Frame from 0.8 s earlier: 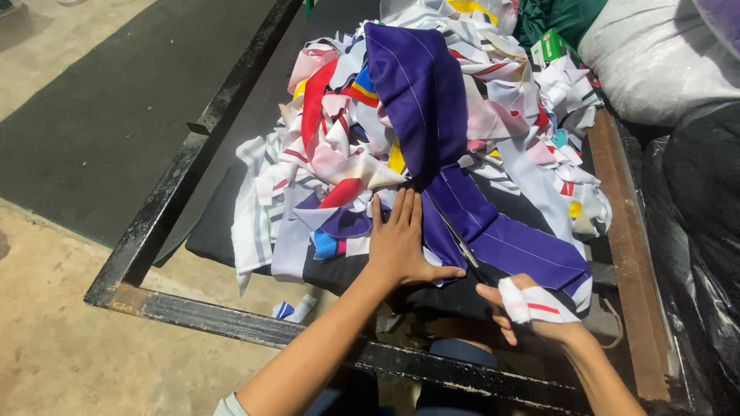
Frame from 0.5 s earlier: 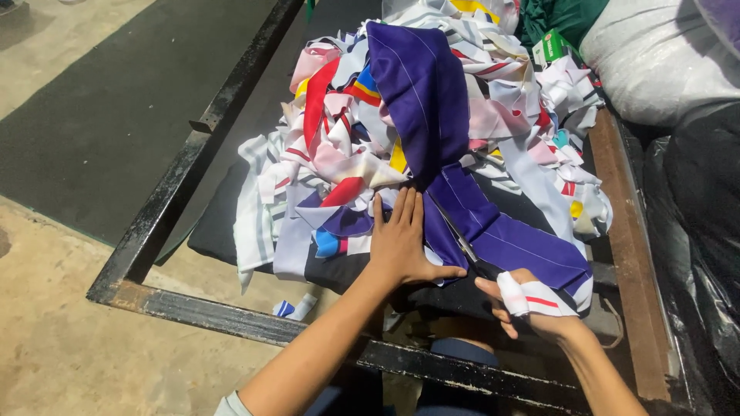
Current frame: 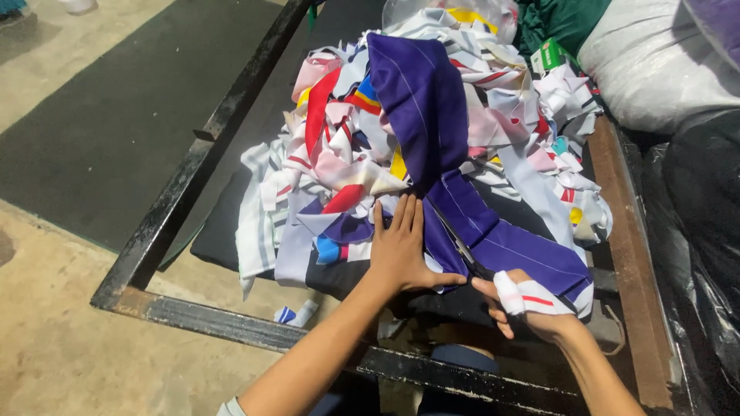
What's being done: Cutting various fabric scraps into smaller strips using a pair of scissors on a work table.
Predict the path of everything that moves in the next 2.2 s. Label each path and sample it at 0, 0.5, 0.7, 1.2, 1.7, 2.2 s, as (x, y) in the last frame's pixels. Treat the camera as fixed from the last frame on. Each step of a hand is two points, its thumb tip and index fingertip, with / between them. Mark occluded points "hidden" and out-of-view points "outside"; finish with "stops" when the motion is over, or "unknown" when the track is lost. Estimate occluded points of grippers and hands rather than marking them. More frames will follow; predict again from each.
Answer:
black-handled scissors: (469, 259) (464, 254) (464, 253) (557, 316) (601, 252) (507, 317)
purple fabric with chalk lines: (444, 180) (444, 180) (443, 181) (450, 178) (471, 179) (464, 183)
left hand: (462, 284)/(419, 204) (463, 285)/(419, 204) (463, 284)/(419, 204) (467, 278)/(451, 206) (521, 296)/(540, 264) (463, 281)/(447, 209)
right hand: (470, 279)/(492, 308) (462, 272)/(489, 300) (458, 267)/(482, 294) (601, 369)/(600, 390) (606, 297)/(592, 325) (519, 354)/(544, 374)

